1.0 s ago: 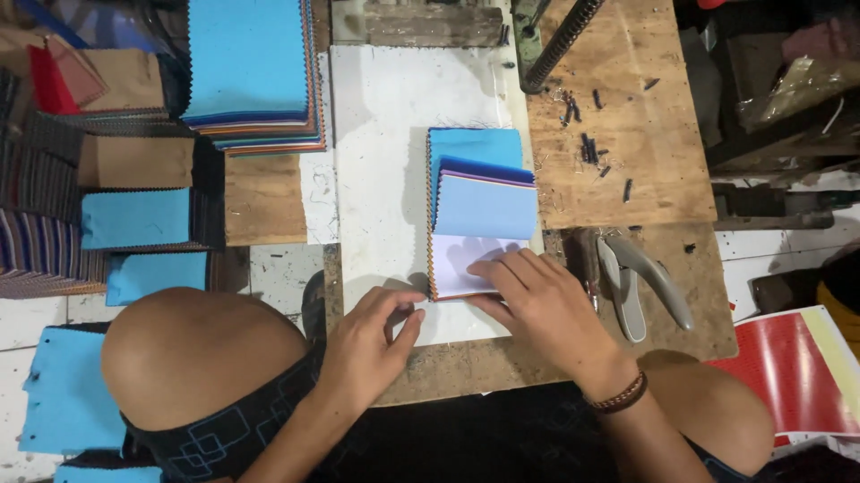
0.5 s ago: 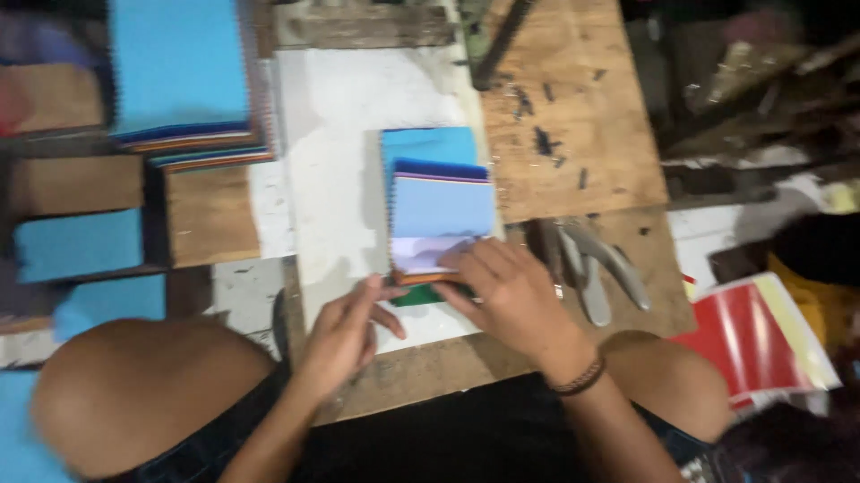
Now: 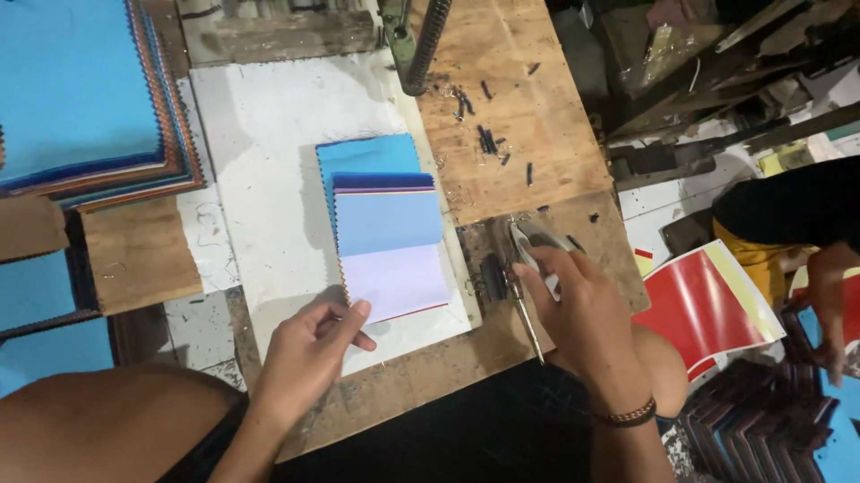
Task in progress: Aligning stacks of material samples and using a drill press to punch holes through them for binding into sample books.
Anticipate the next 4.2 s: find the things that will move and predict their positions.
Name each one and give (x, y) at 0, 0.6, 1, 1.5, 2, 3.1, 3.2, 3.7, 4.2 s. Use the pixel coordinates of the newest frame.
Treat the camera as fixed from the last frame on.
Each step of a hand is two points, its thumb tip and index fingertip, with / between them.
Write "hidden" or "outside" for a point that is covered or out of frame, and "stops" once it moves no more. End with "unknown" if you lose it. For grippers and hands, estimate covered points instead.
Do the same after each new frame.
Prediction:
black binder clip: (494, 278) (399, 357) (383, 358) (373, 360) (361, 355) (397, 305) (398, 305) (396, 307) (407, 306)
left hand: (363, 307)/(370, 331) (378, 354)/(351, 306) (376, 356)/(347, 307) (364, 305)/(350, 344) (366, 300)/(339, 343) (365, 307)/(356, 338) (362, 307)/(352, 339) (365, 280)/(322, 239) (405, 267)/(394, 220)
right hand: (515, 276)/(532, 256) (431, 352)/(425, 346) (406, 369)/(397, 388) (394, 381)/(380, 397) (380, 375)/(372, 396) (406, 332)/(387, 354) (406, 331)/(388, 350) (409, 329)/(381, 351) (537, 305)/(532, 287)

